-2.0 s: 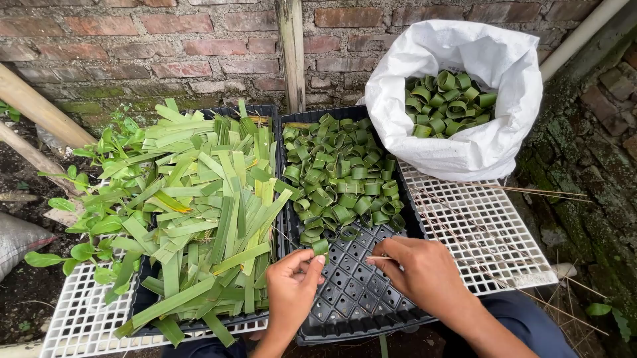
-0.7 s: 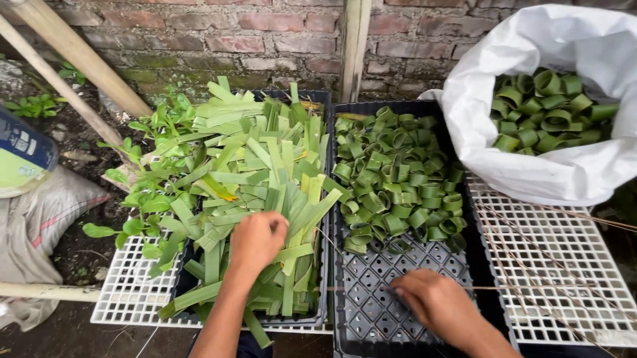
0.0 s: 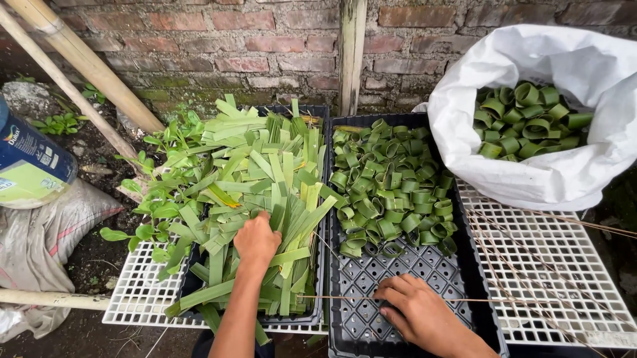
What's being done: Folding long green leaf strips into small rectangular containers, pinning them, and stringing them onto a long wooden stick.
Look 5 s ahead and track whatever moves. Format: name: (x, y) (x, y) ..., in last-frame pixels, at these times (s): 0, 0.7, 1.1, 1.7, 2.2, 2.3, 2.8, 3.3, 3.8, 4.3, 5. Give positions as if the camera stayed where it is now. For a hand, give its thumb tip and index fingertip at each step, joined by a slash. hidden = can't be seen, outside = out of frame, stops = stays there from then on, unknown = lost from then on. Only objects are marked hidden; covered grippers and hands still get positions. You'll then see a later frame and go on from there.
thin wooden stick: (423, 299) (422, 299) (420, 300) (415, 301) (412, 299) (412, 299) (414, 299) (409, 297) stops
gray-green leaf strip: hidden (268, 224) (244, 212) (273, 164) stops
left hand: (279, 237)/(267, 222) (262, 221)/(261, 212) (250, 217)/(256, 209) (276, 214)/(262, 176) (274, 220)/(275, 211) (268, 215)/(262, 203) (279, 221)/(281, 212) (268, 205)/(248, 186) (309, 232)/(281, 208) (267, 208)/(264, 203) (239, 197)/(245, 190)

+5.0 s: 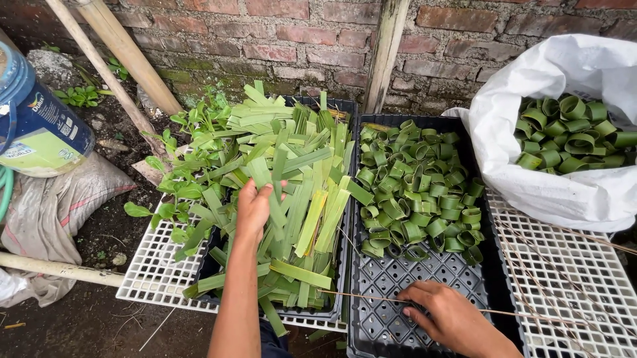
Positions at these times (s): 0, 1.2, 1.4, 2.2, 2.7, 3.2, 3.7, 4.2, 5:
narrow green leaf strip: (278, 179) (306, 180) stops
left hand: (269, 185)/(275, 179) (243, 205)/(249, 196) (236, 218)/(237, 202) (253, 203)/(242, 180) (259, 226)/(238, 198) (267, 230)/(260, 216) (268, 223)/(259, 210) (271, 219)/(262, 212) (214, 227)/(208, 211)
right hand: (402, 309)/(397, 300) (409, 313)/(404, 301) stops

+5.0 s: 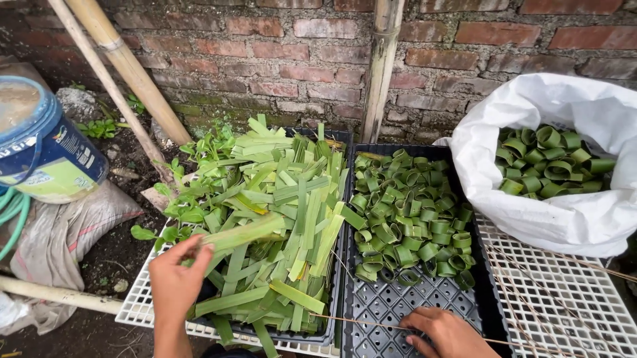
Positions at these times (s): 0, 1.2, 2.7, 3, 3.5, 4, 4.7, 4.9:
thin wooden stick: (423, 331) (427, 321) (446, 319) (444, 318) (445, 317) (453, 316) stops
green leaf strip for a ring: hidden hidden (378, 292) (383, 293) (392, 311) (400, 317) (397, 300) (392, 294)
bunch of pale green leaf strips: (239, 235) (305, 215) (297, 228) stops
left hand: (211, 250)/(206, 236) (299, 235)/(303, 236) (373, 279)/(373, 291) (375, 289)/(388, 277) (382, 300)/(397, 289) (392, 313)/(403, 303) (392, 311)/(396, 307) (390, 303)/(392, 311)
right hand: (404, 337)/(399, 328) (394, 321)/(394, 323) (395, 331)/(384, 328) (394, 330)/(386, 320) (393, 316)/(389, 320) (399, 321)/(392, 327) (399, 310)/(394, 316) (395, 309)/(390, 312)

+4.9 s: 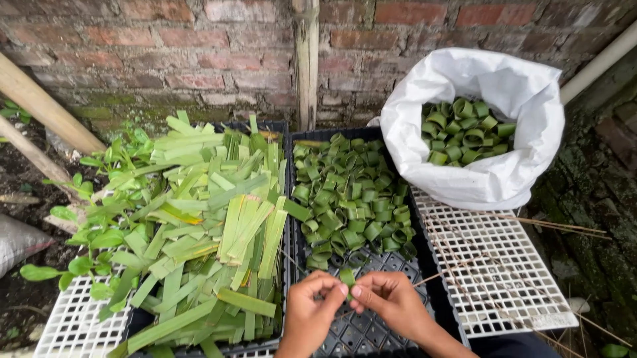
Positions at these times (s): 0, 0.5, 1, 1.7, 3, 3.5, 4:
thin wooden stick: (408, 288) (397, 295) (397, 293) (459, 322) stops
green leaf strip for a ring: (346, 278) (325, 267) (294, 263) (336, 282) (333, 279) (340, 282) (341, 282)
left hand: (346, 288)/(348, 295) (332, 280)/(332, 279) (298, 275)/(297, 287) (338, 293)/(325, 321) (339, 294)/(340, 282) (346, 295)/(343, 280) (348, 294)/(346, 280)
right hand: (351, 293)/(347, 297) (334, 279)/(338, 287) (293, 344)/(297, 338) (357, 298)/(356, 296) (350, 298)/(352, 301) (348, 301)/(350, 295) (349, 296)/(351, 303)

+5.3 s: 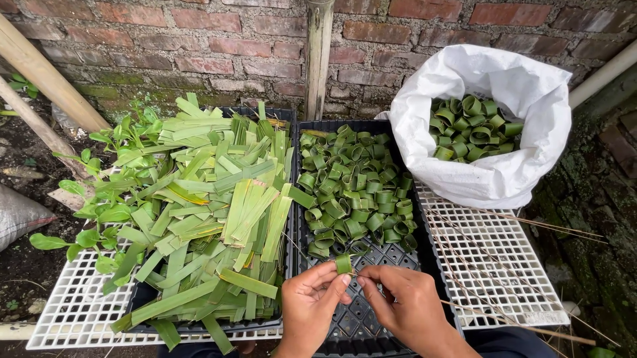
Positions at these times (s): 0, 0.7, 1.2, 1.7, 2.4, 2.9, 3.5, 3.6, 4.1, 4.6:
thin wooden stick: (470, 309) (464, 316) (460, 318) (459, 320) (466, 284) (468, 288) (474, 318) (475, 320) (475, 311) (471, 302)
green leaf strip for a ring: (343, 265) (350, 276) (350, 274) (351, 280) (349, 273) (351, 271) (351, 269) (351, 269) (354, 272) (355, 280)
left hand: (349, 279)/(346, 259) (344, 283)/(349, 277) (344, 282)/(349, 275) (348, 285)/(351, 279) (350, 289)/(348, 266) (349, 284)/(349, 271) (345, 281)/(345, 268) (346, 281)/(346, 267) (351, 283)/(352, 277) (349, 287)/(353, 293)
right hand: (361, 281)/(361, 275) (359, 287)/(361, 288) (356, 284)/(360, 288) (354, 284)/(356, 294) (358, 287)/(358, 283) (357, 285)/(357, 280) (357, 283)/(360, 283) (357, 284)/(358, 281) (358, 283)/(358, 286) (356, 290)/(361, 296)

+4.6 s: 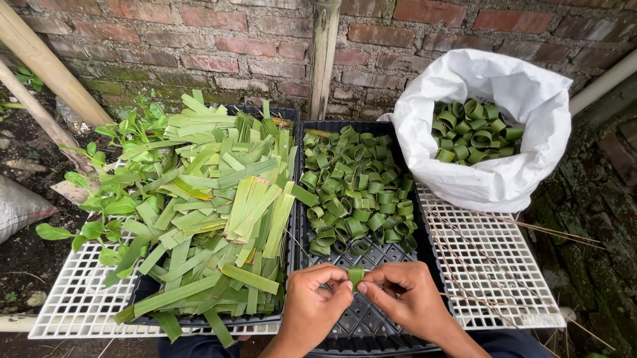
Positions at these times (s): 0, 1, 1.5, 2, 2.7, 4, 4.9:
thin wooden stick: (470, 300) (468, 267) (483, 282) (486, 287) (472, 262) (480, 287) (509, 296)
green leaf strip for a ring: (356, 276) (358, 282) (361, 278) (360, 276) (365, 283) (351, 272) (362, 229)
left hand: (351, 284)/(354, 290) (354, 284)/(363, 284) (351, 281)/(356, 280) (356, 283)/(353, 292) (362, 289)/(365, 289) (351, 282)/(355, 277) (352, 247)/(358, 224)
right hand: (357, 287)/(362, 292) (369, 287)/(370, 287) (368, 285)/(371, 285) (368, 286)/(372, 288) (375, 290)/(375, 289) (367, 284)/(371, 281) (385, 274)/(390, 278)

